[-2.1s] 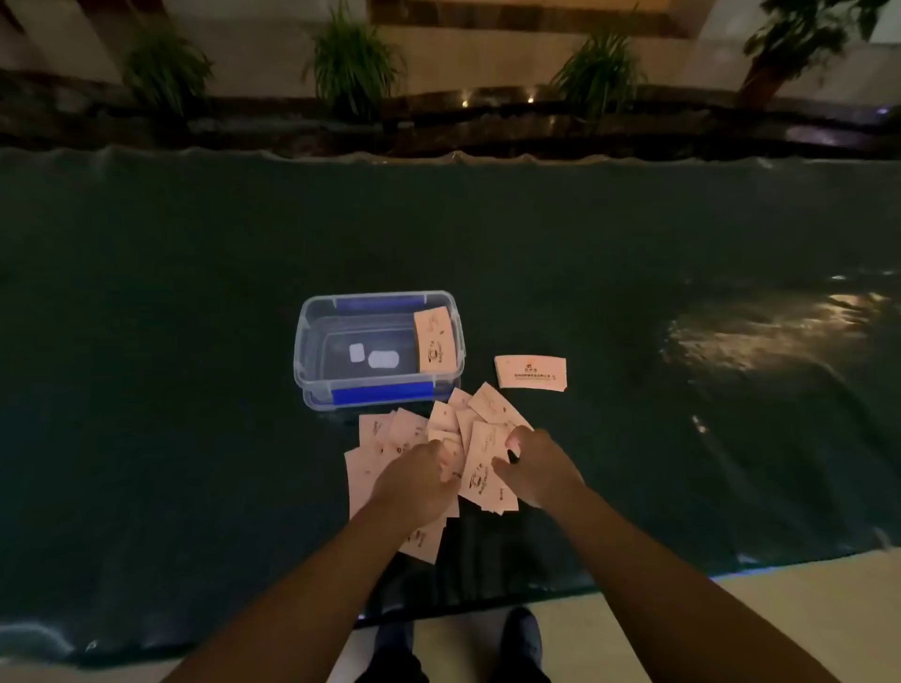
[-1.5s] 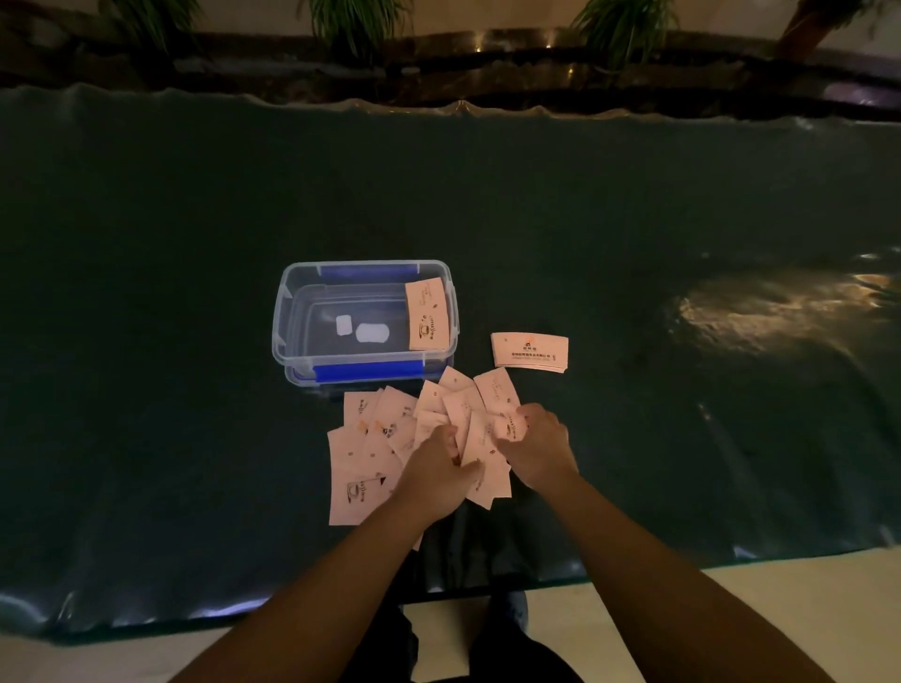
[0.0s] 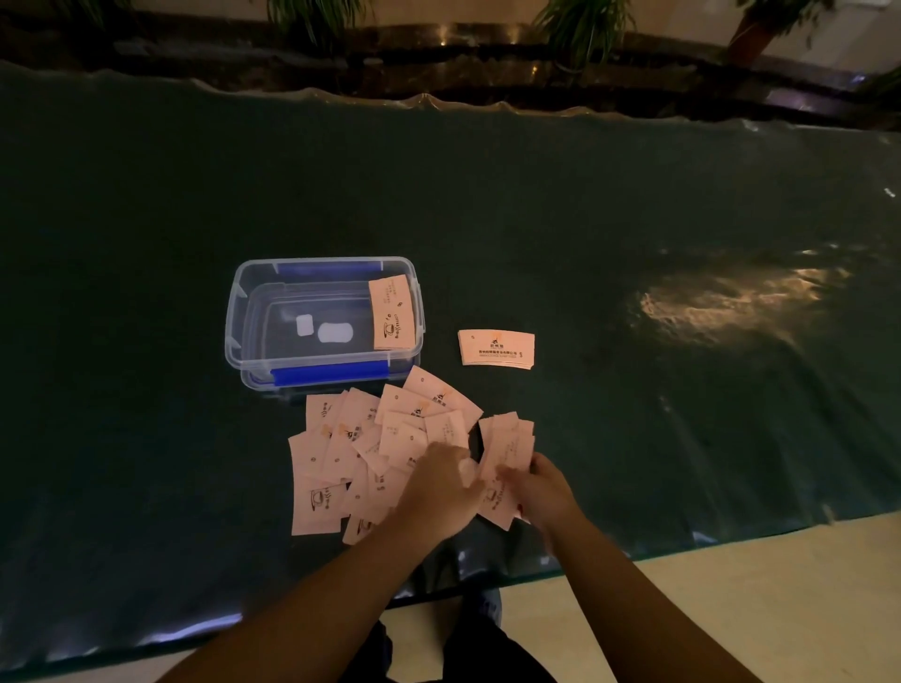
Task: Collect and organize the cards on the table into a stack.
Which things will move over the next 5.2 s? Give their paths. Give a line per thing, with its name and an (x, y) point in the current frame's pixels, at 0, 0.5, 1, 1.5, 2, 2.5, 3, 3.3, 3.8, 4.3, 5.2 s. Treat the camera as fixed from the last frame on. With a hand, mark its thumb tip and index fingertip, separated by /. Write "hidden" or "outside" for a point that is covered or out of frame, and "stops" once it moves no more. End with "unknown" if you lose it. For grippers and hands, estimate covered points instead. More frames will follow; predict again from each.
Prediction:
bunch of pink cards: (504, 465) (491, 461) (486, 455) (426, 445) (436, 434) (449, 424) (463, 435) (417, 440) (433, 445) (428, 457) (466, 461)
left hand: (481, 473)/(466, 450) (482, 479)/(466, 444) (478, 486)/(472, 469) (443, 471)/(432, 467) (461, 468)/(447, 449) (467, 456)/(455, 434) (442, 475)/(422, 474) (428, 482)/(417, 474) (385, 487)/(360, 451) (401, 490)/(397, 455) (435, 509)/(393, 461)
right hand: (505, 470)/(507, 459) (497, 471)/(493, 455) (490, 469)/(490, 457) (439, 448)/(431, 404) (443, 450)/(449, 405) (456, 445)/(463, 395) (464, 461)/(471, 410) (433, 465)/(422, 411) (441, 472)/(443, 428) (436, 457)/(428, 444) (472, 454)/(466, 447)

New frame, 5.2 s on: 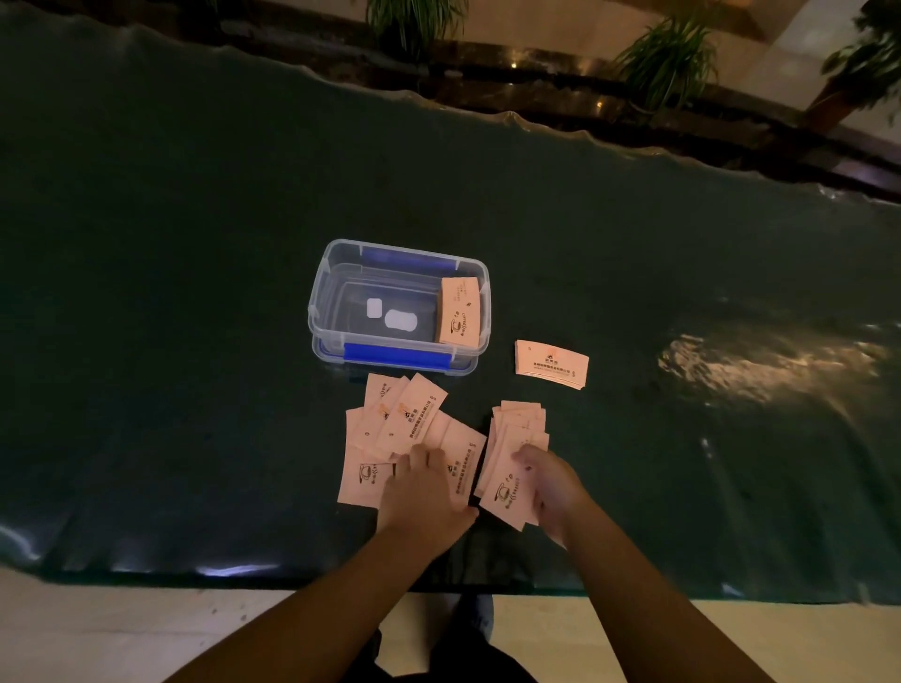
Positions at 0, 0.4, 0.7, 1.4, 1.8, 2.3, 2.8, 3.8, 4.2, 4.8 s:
bunch of pink cards: (510, 465) (512, 462) (490, 456) (446, 478) (451, 480) (473, 458) (475, 438) (460, 444) (473, 450) (492, 459)
left hand: (475, 504)/(439, 451) (461, 491)/(440, 443) (441, 487)/(416, 439) (418, 505)/(405, 473) (416, 495)/(407, 458) (434, 466)/(437, 468) (392, 423)/(355, 403) (392, 440)/(364, 418) (404, 444)/(368, 418) (418, 433)/(429, 418)
right hand: (516, 460)/(509, 452) (515, 456)/(511, 443) (488, 462)/(483, 440) (488, 494)/(443, 453) (491, 502)/(456, 455) (479, 461)/(471, 435) (476, 436)/(483, 406) (458, 451)/(455, 422) (474, 459)/(471, 430) (497, 479)/(493, 442)

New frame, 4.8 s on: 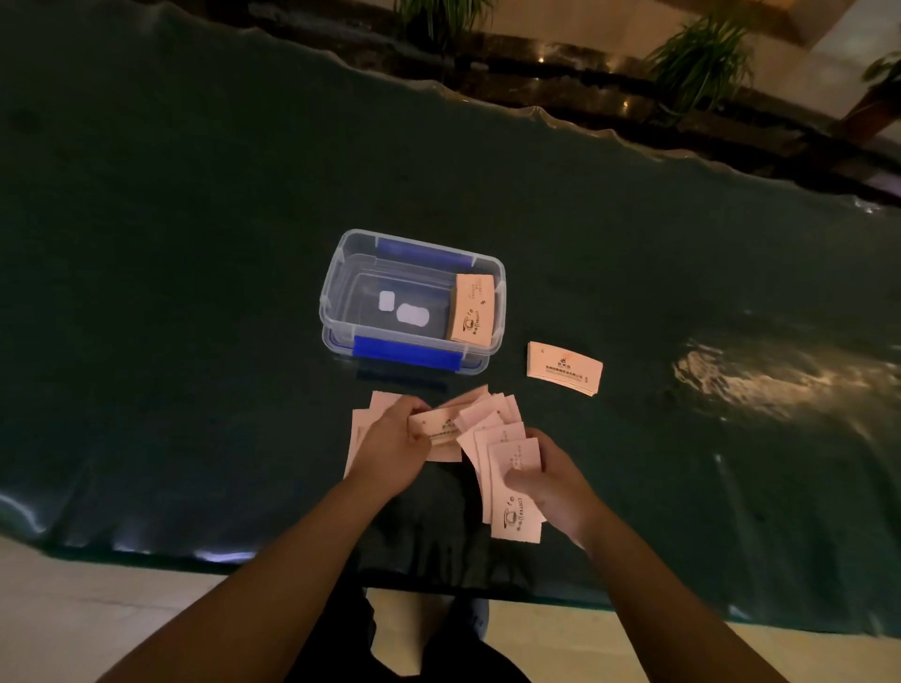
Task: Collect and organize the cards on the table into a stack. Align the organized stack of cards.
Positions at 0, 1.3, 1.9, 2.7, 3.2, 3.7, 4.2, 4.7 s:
bunch of pink cards: (498, 462) (464, 455) (415, 447) (411, 450) (467, 423) (575, 374) (586, 353) (578, 360)
left hand: (424, 431)/(436, 416) (416, 467)/(393, 422) (348, 419)/(367, 421) (417, 427)/(406, 422) (470, 407)/(465, 384) (581, 378)/(561, 366) (598, 343)/(567, 361) (582, 338)/(527, 349)
right hand: (502, 483)/(500, 445) (473, 456)/(463, 445) (427, 448)/(427, 431) (414, 434)/(421, 401) (498, 417)/(495, 410) (601, 388)/(606, 373) (607, 355)/(610, 355) (600, 357)/(606, 356)

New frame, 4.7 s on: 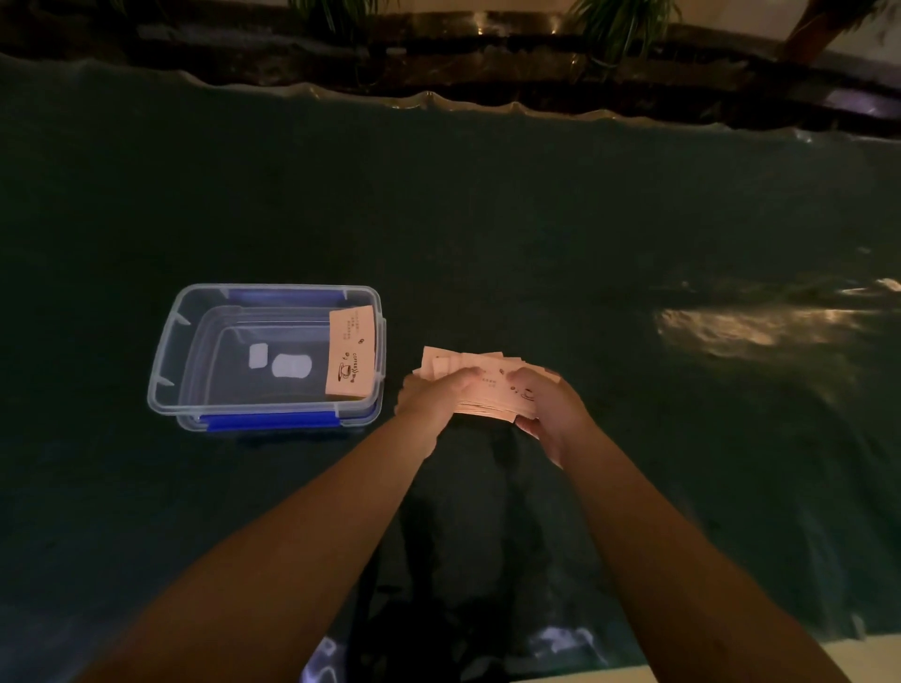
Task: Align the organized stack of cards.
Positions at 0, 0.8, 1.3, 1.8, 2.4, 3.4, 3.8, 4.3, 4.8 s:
bunch of pink cards: (486, 384) (483, 413) (474, 439) (456, 446) (446, 446) (435, 443) (430, 449) (451, 454) (444, 471)
left hand: (479, 364)/(432, 380) (478, 406)/(449, 368) (469, 480)/(464, 412) (466, 504)/(460, 406) (449, 505)/(451, 407) (436, 494)/(446, 418) (441, 497)/(437, 415) (436, 501)/(432, 413) (427, 520)/(414, 428)
right hand: (508, 378)/(521, 372) (496, 442)/(507, 409) (469, 493)/(470, 426) (440, 508)/(460, 416) (433, 503)/(456, 417) (416, 504)/(445, 408) (425, 508)/(453, 426) (449, 510)/(473, 448) (447, 523)/(490, 420)

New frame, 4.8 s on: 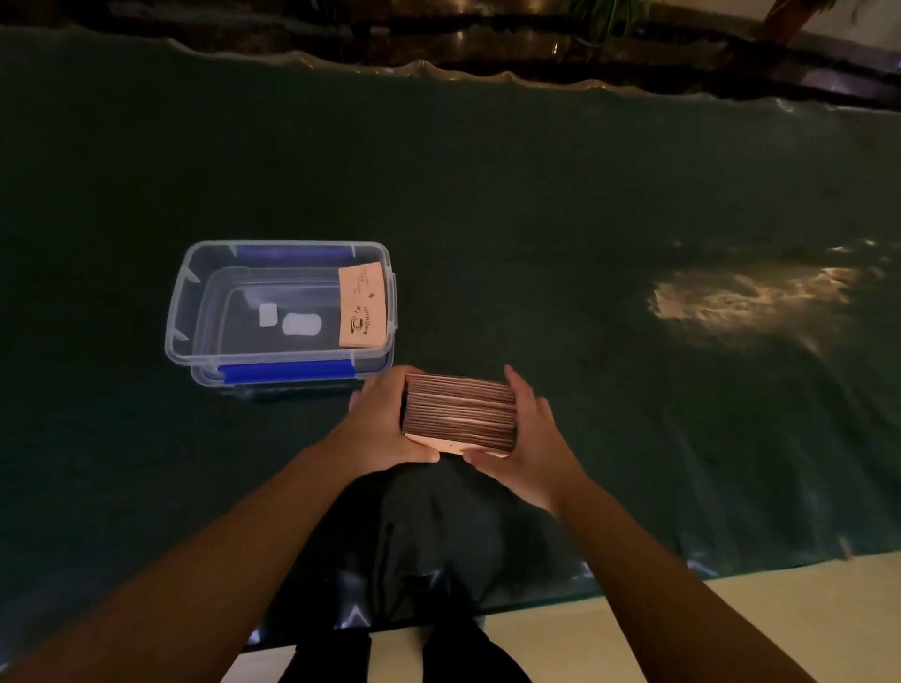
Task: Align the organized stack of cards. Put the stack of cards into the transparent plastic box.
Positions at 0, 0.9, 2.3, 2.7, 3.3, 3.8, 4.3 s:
bunch of pink cards: (459, 414) (471, 409) (468, 411) (405, 343) (259, 270) (283, 293) (292, 309)
left hand: (444, 459)/(428, 376) (449, 455)/(433, 370) (447, 460)/(438, 383) (384, 381)/(382, 319) (239, 268)/(243, 250) (271, 278)/(282, 274) (278, 287)/(280, 296)
right hand: (464, 461)/(501, 365) (492, 453)/(512, 378) (471, 471)/(490, 399) (396, 416)/(404, 350) (258, 279)/(286, 254) (283, 281)/(304, 285) (295, 296)/(314, 302)

